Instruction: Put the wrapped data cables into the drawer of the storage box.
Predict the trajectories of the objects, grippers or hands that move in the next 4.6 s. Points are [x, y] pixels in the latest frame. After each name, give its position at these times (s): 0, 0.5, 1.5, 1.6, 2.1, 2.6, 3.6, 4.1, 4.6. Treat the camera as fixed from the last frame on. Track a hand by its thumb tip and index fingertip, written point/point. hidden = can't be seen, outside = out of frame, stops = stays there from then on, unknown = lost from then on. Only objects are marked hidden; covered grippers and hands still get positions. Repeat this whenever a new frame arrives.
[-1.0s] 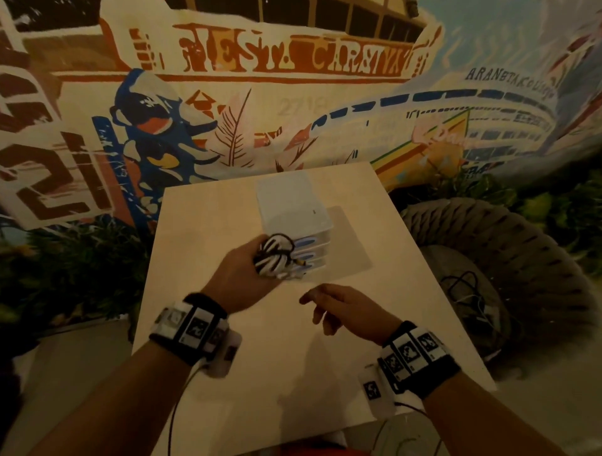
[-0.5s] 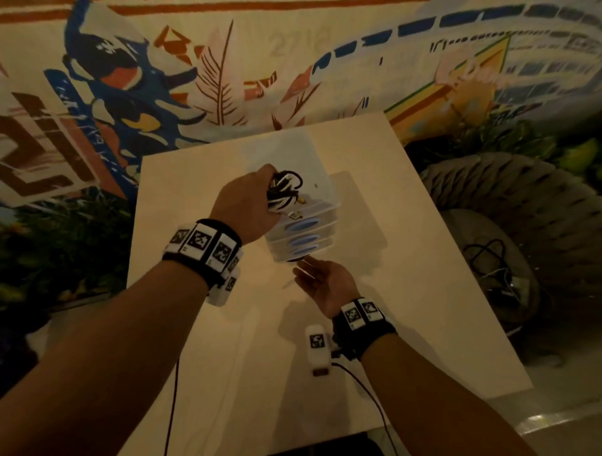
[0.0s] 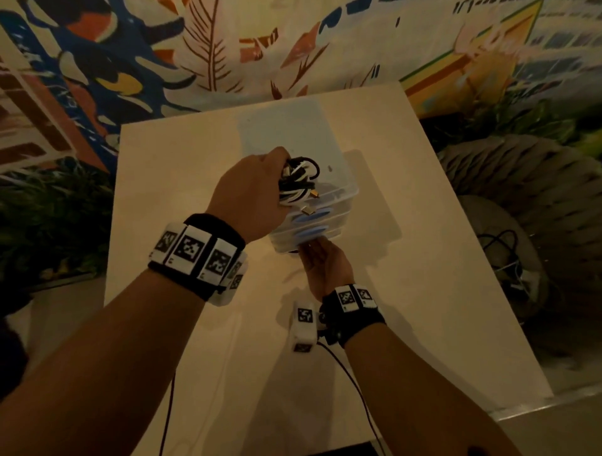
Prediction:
coiled black and white cable bundle: [297, 181] [298, 179] [337, 284] [337, 283] [314, 277] [306, 273] [309, 266] [323, 271] [323, 271]
clear plastic drawer with blue handle: [309, 244] [322, 281] [338, 287] [338, 287] [322, 284] [322, 284] [322, 284] [322, 284] [325, 280]
left hand: [297, 194]/[283, 175] [296, 195]/[283, 172] [343, 303]/[341, 260] [343, 304]/[343, 253] [306, 233]/[316, 227] [304, 193]/[292, 162] stops
right hand: [319, 241]/[312, 232] [340, 310]/[328, 301] [348, 317]/[335, 308] [350, 319]/[336, 310] [319, 285]/[313, 262] [305, 284]/[299, 261] [303, 260]/[307, 241] [353, 328]/[340, 331] [341, 312]/[333, 303]

